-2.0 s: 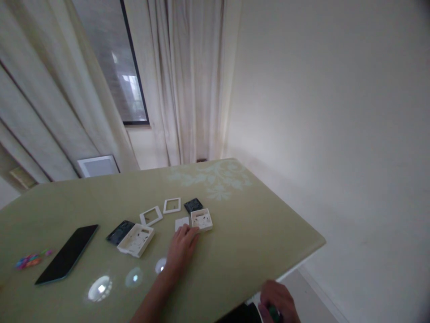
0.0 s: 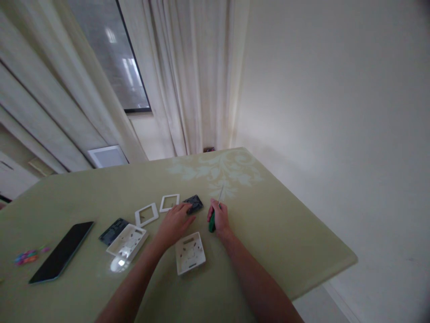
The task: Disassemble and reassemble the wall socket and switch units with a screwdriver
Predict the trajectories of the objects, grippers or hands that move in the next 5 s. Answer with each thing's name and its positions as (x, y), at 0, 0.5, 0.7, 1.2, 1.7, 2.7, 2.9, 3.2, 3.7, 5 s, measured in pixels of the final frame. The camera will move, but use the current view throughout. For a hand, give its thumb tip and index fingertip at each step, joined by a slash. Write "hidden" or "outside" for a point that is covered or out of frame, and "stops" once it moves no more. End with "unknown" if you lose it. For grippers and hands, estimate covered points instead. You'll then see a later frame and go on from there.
green-handled screwdriver: (214, 214) (215, 217) (216, 216) (208, 219) (203, 225) (203, 224) (203, 223) (204, 221) stops
dark gray switch module: (193, 204) (190, 206) (179, 207) (188, 244) (189, 253) stops
left hand: (192, 216)/(193, 206) (196, 209)/(191, 203) (178, 203)/(183, 199) (194, 258)/(179, 227) (189, 266)/(180, 242) (190, 264)/(183, 238) (189, 264)/(182, 238) (173, 212)/(174, 210) (172, 210)/(170, 208) (174, 232)/(179, 233)
right hand: (210, 198)/(206, 205) (212, 197)/(209, 209) (213, 196)/(212, 212) (193, 220)/(193, 221) (190, 238)/(193, 234) (193, 228)/(197, 230) (192, 228)/(197, 231) (191, 223)/(196, 229) stops

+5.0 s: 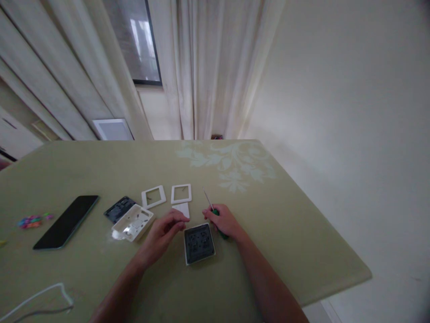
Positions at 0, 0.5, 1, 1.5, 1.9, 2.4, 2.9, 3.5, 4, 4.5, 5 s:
green-handled screwdriver: (215, 212) (222, 221) (220, 221) (220, 221) (220, 216) stops
small metal screw: (188, 220) (185, 230) (185, 231) (186, 231) (183, 225) (184, 226) (188, 228) (188, 229) (189, 238) (190, 243) (192, 243)
left hand: (184, 221)/(188, 222) (182, 232)/(188, 230) (184, 235)/(187, 231) (184, 234)/(186, 232) (181, 227)/(182, 226) (182, 226)/(184, 225) (186, 229)/(190, 227) (186, 229)/(188, 228) (189, 238)/(188, 237) (189, 243)/(189, 241) (190, 244)/(192, 241)
right hand: (201, 211)/(205, 219) (212, 246)/(206, 223) (210, 244)/(205, 224) (209, 244)/(205, 225) (206, 224)/(206, 219) stops

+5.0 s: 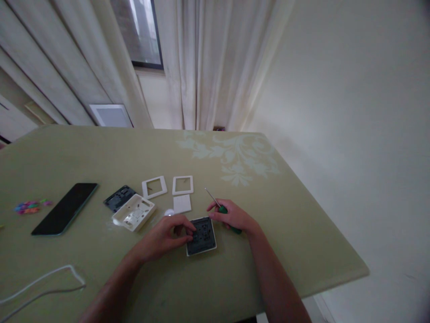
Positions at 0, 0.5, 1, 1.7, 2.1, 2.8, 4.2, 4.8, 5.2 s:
small metal screw: (193, 235) (194, 234) (193, 233) (194, 232) (192, 225) hidden hidden (189, 227) (189, 227)
left hand: (192, 236)/(193, 233) (192, 235)/(193, 233) (191, 234)/(193, 232) (192, 233)/(195, 231) (189, 224)/(194, 224) (193, 245)/(199, 217) (191, 248)/(194, 218) (191, 250)/(196, 221) (193, 252)/(197, 223)

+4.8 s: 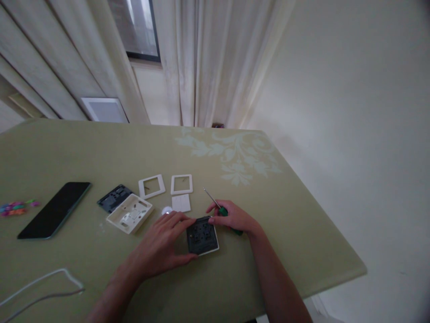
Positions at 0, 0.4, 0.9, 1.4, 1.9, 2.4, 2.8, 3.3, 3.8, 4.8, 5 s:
green-handled screwdriver: (222, 211) (222, 211) (223, 211) (222, 210) (217, 200) (214, 187) (218, 200) (212, 203) (199, 206) (200, 208) (196, 206)
white square switch back box: (203, 238) (203, 238) (203, 238) (203, 238) (202, 226) stops
dark gray switch module: (202, 235) (202, 236) (202, 237) (202, 237) (202, 224) stops
small metal screw: (191, 237) (191, 237) (191, 237) (191, 237) (191, 237) (191, 237) (191, 237) (190, 216) hidden hidden hidden
left hand: (191, 252)/(195, 222) (192, 254)/(197, 224) (191, 255)/(198, 225) (190, 253)/(198, 224) (194, 240)/(197, 213) (194, 242)/(196, 212) (194, 241)/(197, 211) (194, 241)/(196, 211) (196, 239)/(197, 212) stops
right hand: (208, 223)/(207, 214) (207, 222)/(207, 214) (207, 220)/(207, 214) (208, 216)/(208, 213) (214, 203)/(202, 194) (215, 195)/(214, 181) (208, 205)/(214, 193) (202, 211)/(205, 197) (197, 212)/(186, 201) (196, 210)/(186, 195) (199, 211)/(182, 191)

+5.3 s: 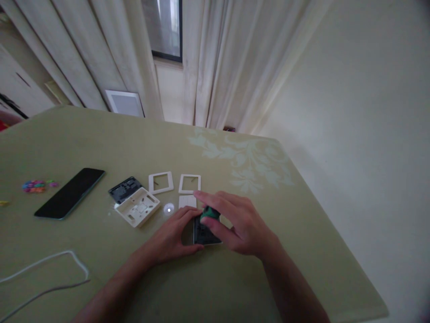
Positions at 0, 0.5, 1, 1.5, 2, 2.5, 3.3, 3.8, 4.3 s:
green-handled screwdriver: (209, 214) (212, 220) (215, 219) (211, 214) (207, 223) (204, 220) (203, 218) (205, 223) (208, 216)
right hand: (208, 219)/(195, 197) (209, 224)/(200, 203) (211, 225)/(194, 202) (206, 221)/(196, 202) (198, 229)/(191, 206) (197, 231)/(190, 209) (208, 225)/(194, 205) (207, 230)/(200, 215) (214, 226)/(194, 204)

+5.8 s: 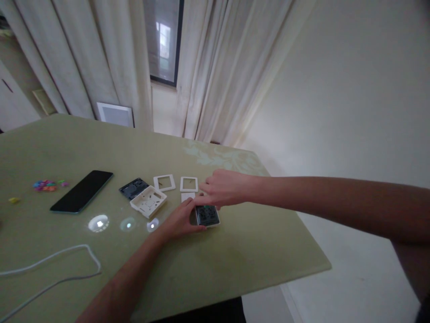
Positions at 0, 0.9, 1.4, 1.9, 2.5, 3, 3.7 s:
green-handled screwdriver: hidden (223, 179) (222, 190) stops
white square switch back box: (208, 217) (206, 226) (212, 226) stops
dark gray switch module: (207, 214) (205, 224) (210, 226) stops
left hand: (204, 227)/(203, 208) (198, 239)/(198, 216) (194, 181)/(191, 178) (190, 185)/(187, 181) (209, 217)/(209, 219) (209, 224)/(213, 225) (210, 227)/(212, 228)
right hand: (207, 203)/(205, 201) (220, 183)/(224, 187) (223, 190)/(220, 198) stops

